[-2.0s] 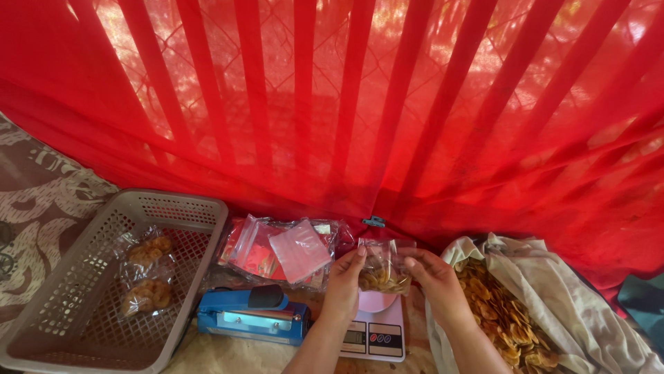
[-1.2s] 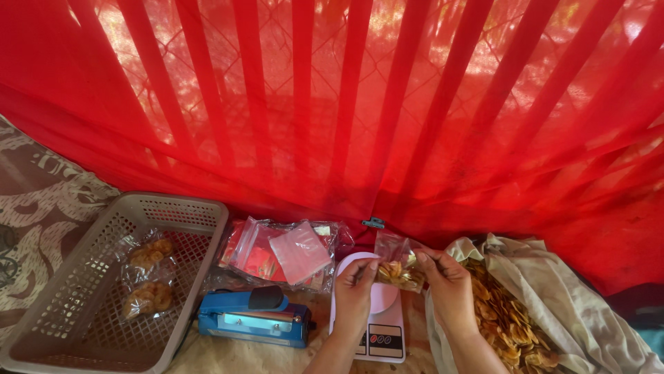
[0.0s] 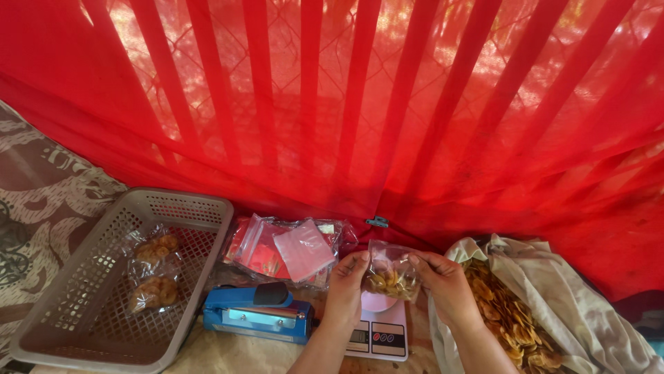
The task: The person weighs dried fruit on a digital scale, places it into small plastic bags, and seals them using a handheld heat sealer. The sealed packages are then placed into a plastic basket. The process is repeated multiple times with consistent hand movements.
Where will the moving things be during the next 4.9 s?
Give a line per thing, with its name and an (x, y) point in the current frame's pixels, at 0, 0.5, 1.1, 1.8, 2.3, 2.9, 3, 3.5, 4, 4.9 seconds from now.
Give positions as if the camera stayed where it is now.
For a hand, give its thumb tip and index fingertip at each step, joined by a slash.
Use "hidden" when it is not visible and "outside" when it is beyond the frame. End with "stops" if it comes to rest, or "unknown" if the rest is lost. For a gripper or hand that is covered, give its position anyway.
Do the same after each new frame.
clear bag filled with dried fruit: (391, 273) (382, 286) hidden hidden (244, 283) (248, 282) (247, 285) (250, 285) stops
blue heat sealer: (257, 314) (257, 314) (257, 314) (236, 317) (234, 317) (235, 312) (234, 314) (236, 314) (241, 308) (240, 309)
left hand: (367, 255)/(375, 255) (358, 263)/(365, 264) (259, 345)/(252, 329) (246, 336)/(235, 325) (257, 332)/(233, 322) (266, 325)/(238, 316) (264, 327)/(236, 318) (261, 327)/(233, 320) (259, 321)/(243, 312) (262, 322)/(240, 313)
right hand: (415, 260)/(405, 257) (395, 263)/(385, 260) (270, 321)/(260, 303) (265, 353)/(240, 326) (269, 331)/(242, 310) (271, 314)/(254, 297) (273, 317)/(256, 301) (278, 317)/(264, 304) (284, 314)/(272, 303) (282, 318)/(271, 303)

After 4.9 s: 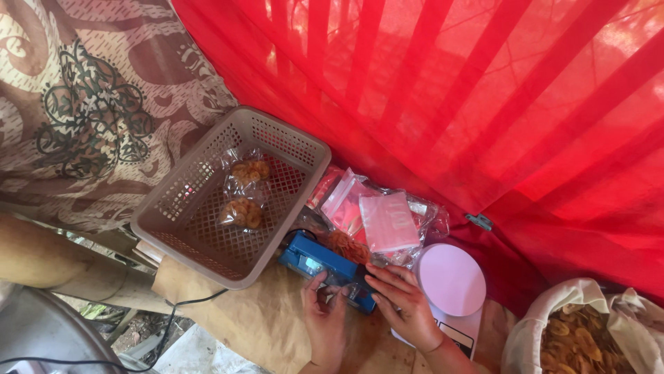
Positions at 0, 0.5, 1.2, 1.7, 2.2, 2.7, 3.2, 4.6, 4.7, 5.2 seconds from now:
clear bag filled with dried fruit: (347, 247) (338, 251) (341, 256) (343, 255) (344, 254) (345, 251) (345, 249) (342, 244) (342, 246) (378, 294)
blue heat sealer: (328, 268) (327, 278) (325, 282) (326, 280) (326, 278) (326, 273) (326, 271) (328, 265) stops
left hand: (345, 290)/(326, 272) (348, 289)/(325, 271) (343, 290)/(322, 275) (346, 291)/(321, 279) (345, 291)/(326, 275) (342, 291)/(321, 278) (327, 290)/(322, 288) (332, 267)/(317, 258) (332, 267)/(316, 259) (378, 285)/(361, 274)
right hand: (373, 297)/(367, 279) (370, 290)/(358, 267) (370, 310)/(359, 287) (371, 307)/(362, 285) (370, 306)/(361, 283) (370, 305)/(363, 284) (368, 301)/(365, 280) (371, 289)/(363, 266) (371, 287)/(363, 263) (389, 307)/(394, 256)

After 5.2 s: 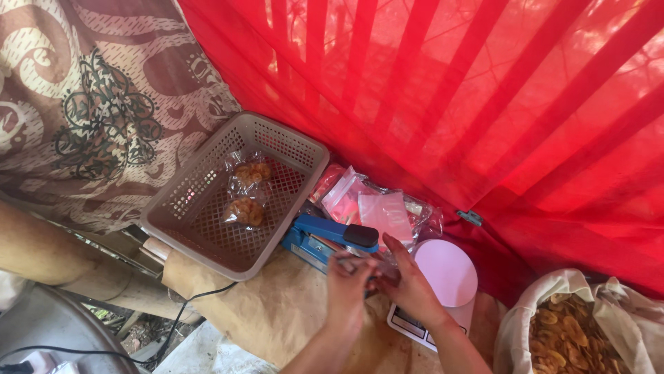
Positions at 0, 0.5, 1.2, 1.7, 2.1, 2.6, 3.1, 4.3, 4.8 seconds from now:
clear bag filled with dried fruit: (371, 271) (404, 293) (416, 275) (457, 297) (451, 287) (444, 287) (392, 246) (270, 190) (270, 190)
blue heat sealer: (328, 245) (344, 256) (336, 263) (336, 263) (336, 263) (336, 263) (336, 263) (335, 262) (329, 264)
left hand: (371, 261)/(355, 253) (318, 245)/(318, 215) (366, 274)/(371, 253) (447, 291)/(448, 283) (443, 288)/(444, 270) (436, 286)/(437, 277) (376, 234)/(385, 233) (299, 261)/(306, 228) (299, 265)/(299, 236)
right hand: (382, 283)/(386, 237) (415, 286)/(405, 275) (420, 271)/(414, 260) (489, 277)/(453, 277) (459, 288)/(449, 275) (451, 288)/(442, 279) (440, 285)/(429, 270) (369, 299)/(381, 256) (398, 281)/(401, 264)

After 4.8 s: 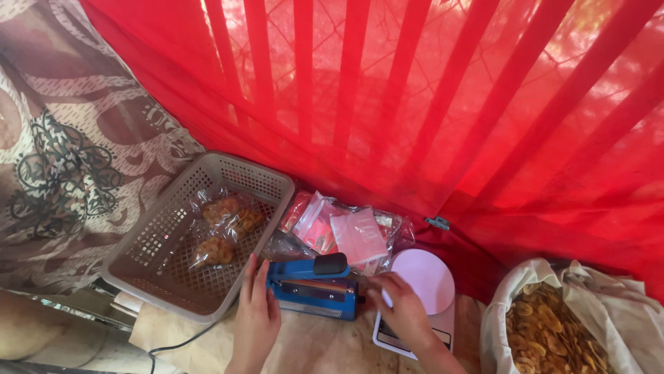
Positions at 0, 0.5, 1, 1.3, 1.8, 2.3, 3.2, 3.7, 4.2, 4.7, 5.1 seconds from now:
small clear plastic bag: hidden hidden (366, 240) (424, 263) (475, 278) (483, 292) (523, 320) (525, 322) (521, 323) (513, 319) (512, 318)
left hand: (269, 293)/(265, 265) (365, 282)/(364, 258) (365, 263)/(364, 252) (411, 256)/(416, 252) (450, 275)/(449, 282) (471, 294)/(466, 291) (509, 327)/(525, 313) (511, 329)/(528, 320) (503, 319)/(516, 307) (497, 322)/(508, 308) (496, 320)/(505, 306)
right hand: (370, 295)/(371, 277) (381, 274)/(374, 258) (381, 270)/(373, 260) (439, 259)/(436, 253) (520, 293)/(541, 286) (501, 316)/(496, 302) (577, 364)/(570, 351) (536, 334)/(526, 314) (564, 365)/(568, 360) (587, 346)/(578, 343) (595, 349)/(583, 342)

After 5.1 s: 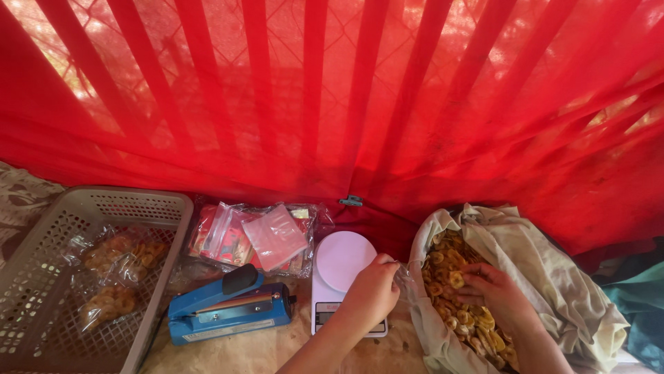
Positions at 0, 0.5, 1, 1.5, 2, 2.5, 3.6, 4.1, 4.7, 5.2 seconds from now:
small clear plastic bag: (405, 276) (403, 276) (404, 277) (399, 277) (391, 279) (394, 278) stops
dried fruit slice: hidden hidden hidden hidden hidden (425, 266) (400, 275) hidden hidden hidden
left hand: (392, 284)/(397, 268) (392, 285)/(397, 268) (392, 286)/(398, 267) (388, 286)/(394, 268) (379, 280)/(384, 265) (382, 284)/(386, 270) (385, 285)/(390, 268) (378, 283)/(383, 267) (388, 289)/(391, 271) (382, 288)/(387, 274)
right hand: (469, 275)/(462, 272) (461, 287)/(448, 268) (464, 285)/(455, 279) (432, 274)/(429, 257) (443, 282)/(430, 265) (432, 269)/(429, 260) (410, 277)/(410, 270) (429, 281)/(431, 277) (403, 278)/(407, 271) (431, 280)/(428, 276)

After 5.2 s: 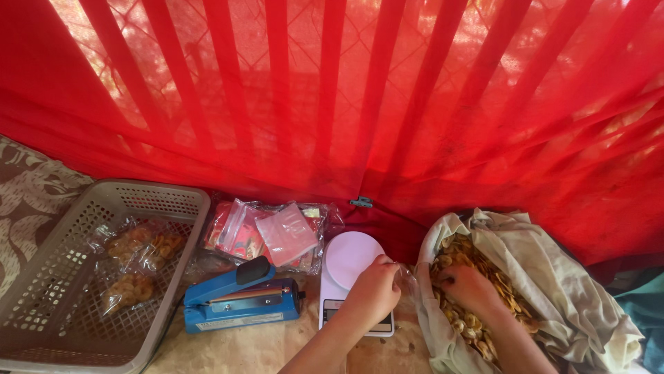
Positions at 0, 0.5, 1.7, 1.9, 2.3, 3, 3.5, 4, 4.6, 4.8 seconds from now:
small clear plastic bag: (408, 279) (411, 278) (396, 274) (398, 274) (401, 276) (403, 279) (403, 279) (404, 279) (397, 276) (393, 269)
left hand: (393, 285)/(398, 272) (399, 289)/(403, 273) (381, 273)/(386, 259) (384, 274)/(388, 258) (386, 277)/(391, 262) (388, 280)/(394, 265) (389, 282)/(396, 267) (391, 283)/(397, 268) (398, 280)/(391, 270) (381, 271)/(384, 265)
right hand: (442, 281)/(440, 277) (427, 275)/(423, 271) (440, 282)/(437, 277) (442, 292)/(437, 284) (442, 291)/(441, 283) (439, 277)/(439, 274) (443, 293)/(439, 286) (446, 275)/(445, 274) (419, 264)/(416, 258) (447, 298)/(442, 290)

